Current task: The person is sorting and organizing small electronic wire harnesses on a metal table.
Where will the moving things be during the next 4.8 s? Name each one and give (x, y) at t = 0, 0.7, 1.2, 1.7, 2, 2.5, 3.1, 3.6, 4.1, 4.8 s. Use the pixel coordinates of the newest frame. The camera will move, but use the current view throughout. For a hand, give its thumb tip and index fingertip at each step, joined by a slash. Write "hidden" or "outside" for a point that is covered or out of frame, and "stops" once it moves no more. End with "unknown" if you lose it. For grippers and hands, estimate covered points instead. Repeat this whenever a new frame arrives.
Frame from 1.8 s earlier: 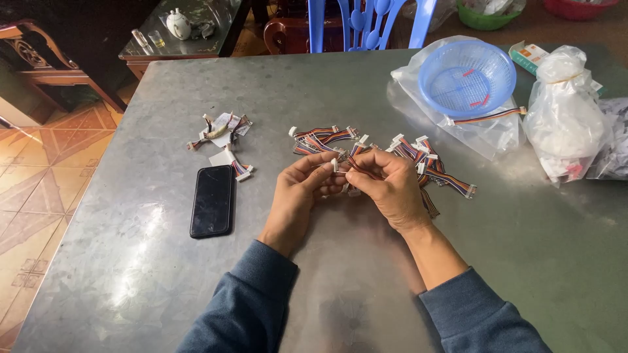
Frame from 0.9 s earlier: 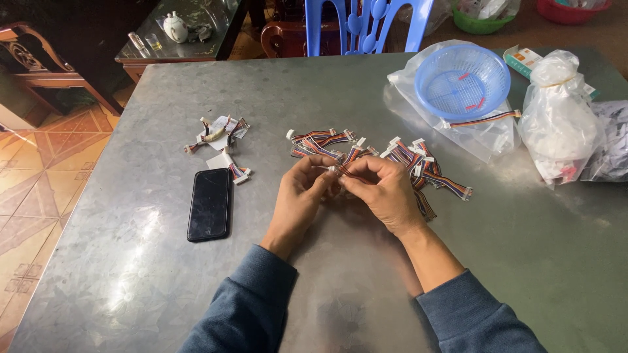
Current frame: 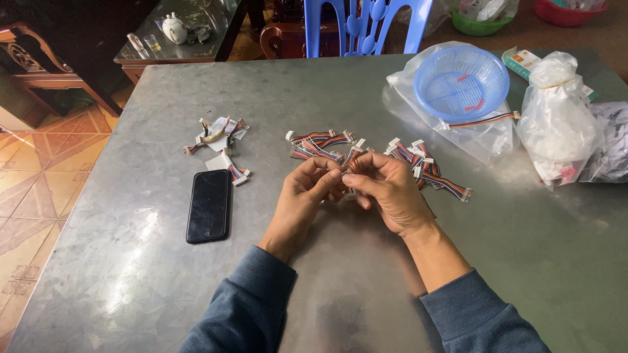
right hand: (342, 176)/(347, 172) (345, 179)/(353, 176) (342, 182)/(349, 178) (347, 178)/(355, 175) (348, 181)/(358, 178) (347, 183)/(356, 182) (345, 180)/(349, 176) (344, 180)/(348, 177) (347, 181)/(355, 177) (347, 182)/(353, 179)

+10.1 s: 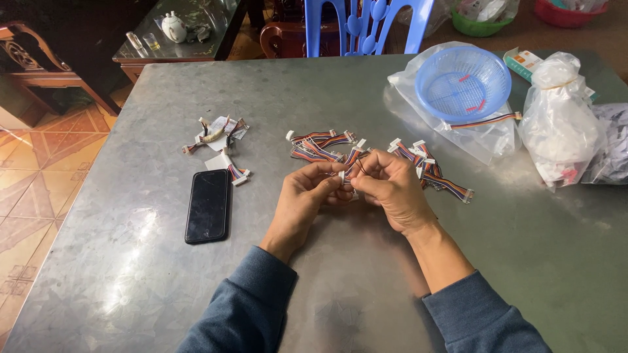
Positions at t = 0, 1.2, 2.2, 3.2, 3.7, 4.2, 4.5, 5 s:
multicolored wire harness with white connectors: (352, 175) (352, 173) (351, 176) (350, 179) (349, 180) (348, 176) (385, 160) hidden
left hand: (340, 179)/(346, 167) (343, 174)/(347, 169) (341, 177)/(348, 167) (341, 175)/(346, 170) (339, 176)/(346, 169) (339, 176)/(346, 167) (315, 166)/(322, 157) (324, 186)/(322, 185)
right hand: (349, 182)/(358, 181) (347, 177)/(355, 177) (350, 180)/(356, 179) (350, 178)/(357, 177) (348, 181)/(356, 181) (344, 181)/(351, 179) (376, 158)/(383, 158) (366, 179)/(360, 167)

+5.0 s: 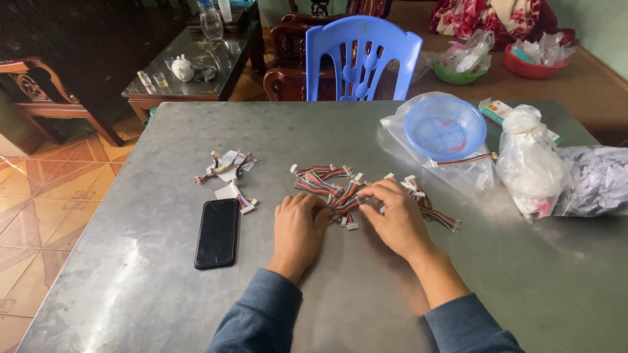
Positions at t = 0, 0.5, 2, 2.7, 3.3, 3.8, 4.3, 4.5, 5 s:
multicolored wire harness with white connectors: (347, 216) (347, 216) (356, 206) (355, 200) (362, 194) (364, 189) (363, 193) (356, 196) (354, 198)
left hand: (326, 214)/(324, 213) (317, 187)/(326, 188) (354, 217)/(354, 222) (352, 210)/(353, 218) (335, 228)/(323, 220) (333, 206)/(330, 202) (333, 199)/(337, 192) stops
right hand: (364, 207)/(358, 197) (357, 197)/(357, 193) (354, 190)/(360, 197) (349, 192)/(349, 194) (354, 192)/(356, 192) (351, 196)/(356, 198) (350, 201)/(355, 197) (347, 204)/(351, 200) (348, 209)/(348, 204)

